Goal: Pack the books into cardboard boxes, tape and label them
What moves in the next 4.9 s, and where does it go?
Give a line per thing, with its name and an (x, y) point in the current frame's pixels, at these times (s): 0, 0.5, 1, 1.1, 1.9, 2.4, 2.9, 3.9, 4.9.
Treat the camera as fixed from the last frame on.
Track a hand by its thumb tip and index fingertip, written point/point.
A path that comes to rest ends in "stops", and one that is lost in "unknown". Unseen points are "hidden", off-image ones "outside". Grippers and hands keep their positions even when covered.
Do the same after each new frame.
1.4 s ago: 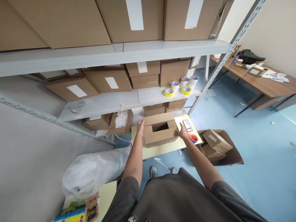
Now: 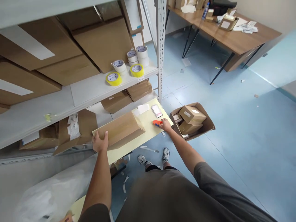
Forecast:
brown cardboard shipping box: (120, 130) (120, 132) (122, 137) (122, 136) (114, 142) stops
orange and blue tape dispenser: (158, 124) (156, 121) (106, 134) (108, 137) (113, 137) (117, 136) (118, 136) (114, 138) (111, 133)
left hand: (106, 133)/(96, 132) (107, 133)/(98, 132) (107, 135)/(100, 132) (107, 135)/(101, 132) (96, 138)/(107, 137) (110, 134)/(117, 134) (111, 133)/(116, 134) (106, 134)/(112, 136) (104, 133)/(109, 138)
right hand: (160, 124)/(160, 121) (155, 124)/(156, 123) (110, 135)/(118, 132) (109, 137)/(118, 133) unknown

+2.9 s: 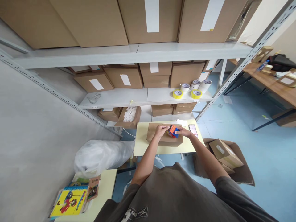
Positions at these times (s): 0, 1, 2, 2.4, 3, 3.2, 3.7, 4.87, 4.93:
orange and blue tape dispenser: (173, 131) (172, 131) (170, 127) (170, 123) (173, 125) (171, 128) (171, 125) (168, 129) (168, 129)
left hand: (170, 127)/(170, 129) (168, 126)/(167, 129) (163, 124)/(162, 130) (163, 121)/(162, 127) (145, 123)/(145, 127) (145, 125)/(144, 128) (144, 123)/(144, 126) (142, 126)/(141, 129) (142, 126)/(141, 129)
right hand: (175, 133)/(172, 132) (172, 133)/(170, 132) (171, 129)/(174, 129) (170, 125)/(175, 125) (171, 125)/(177, 125) (170, 129)/(176, 128) (169, 125)/(175, 125) (165, 131)/(171, 130) (165, 131)/(171, 130)

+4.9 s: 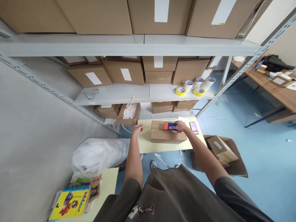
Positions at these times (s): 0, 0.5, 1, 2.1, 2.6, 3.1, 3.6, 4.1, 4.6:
brown cardboard shipping box: (168, 133) (168, 132) (169, 133) (167, 130) (151, 129) (165, 130) (180, 131) (189, 130) (175, 128)
orange and blue tape dispenser: (172, 127) (171, 127) (171, 128) (198, 130) (163, 124) (152, 124) (182, 124) (214, 130) (196, 127)
left hand: (145, 124)/(144, 127) (151, 129)/(150, 131) (152, 126)/(151, 129) (150, 125)/(150, 129) (134, 124)/(134, 126) unknown
right hand: (169, 128)/(175, 127) (168, 128)/(174, 128) (169, 128)/(173, 128) (196, 129)/(201, 130) (163, 123)/(171, 125) (150, 123)/(157, 124) (180, 123)/(186, 124) (211, 129)/(219, 132) (195, 125)/(202, 129)

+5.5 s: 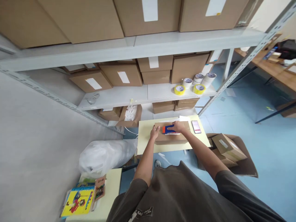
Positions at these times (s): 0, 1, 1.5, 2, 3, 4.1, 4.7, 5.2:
brown cardboard shipping box: (172, 133) (169, 130) (157, 131) (168, 132) (168, 129) (164, 127) (163, 128) (161, 127)
orange and blue tape dispenser: (170, 129) (199, 127) (155, 125) (164, 126) (192, 135) (192, 138) stops
left hand: (161, 126)/(157, 125) (154, 125)/(154, 127) (143, 123)/(144, 124) (154, 125)/(156, 126) (160, 123)/(159, 125) (153, 125)/(150, 120) (156, 137)/(152, 134) (159, 124)/(156, 120)
right hand: (167, 131)/(172, 129) (197, 125)/(206, 127) (152, 125)/(159, 125) (161, 127)/(167, 125) (193, 134)/(195, 135) (181, 124)/(181, 120) (173, 143)/(173, 136) (177, 130)/(180, 125)

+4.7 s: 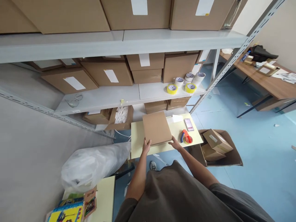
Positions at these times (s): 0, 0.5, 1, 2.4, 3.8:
left hand: (151, 139)/(146, 136) (153, 125)/(149, 121) (172, 118)/(170, 115) (179, 116)/(176, 116) (168, 111)/(166, 113)
right hand: (168, 143)/(168, 136) (171, 130)/(174, 124) (175, 123)/(175, 118) (182, 112)/(184, 113) (180, 111)/(178, 111)

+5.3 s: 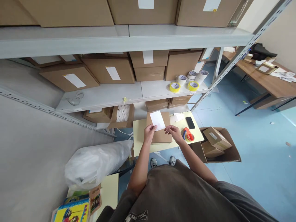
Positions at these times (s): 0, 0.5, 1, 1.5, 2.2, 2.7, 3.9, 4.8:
white adhesive label: (157, 120) (168, 120) (184, 125) (186, 119) (146, 119) (115, 131) (158, 121) (159, 126)
left hand: (157, 125)/(157, 127) (168, 125)/(163, 122) (180, 124)/(179, 126) (188, 125)/(186, 127) (143, 121)/(144, 124) (112, 133)/(115, 133) (157, 125)/(156, 129) (158, 130)/(154, 132)
right hand: (166, 128)/(166, 129) (176, 127)/(175, 130) (185, 127)/(184, 129) (189, 126)/(189, 128) (164, 119)/(167, 118) unknown

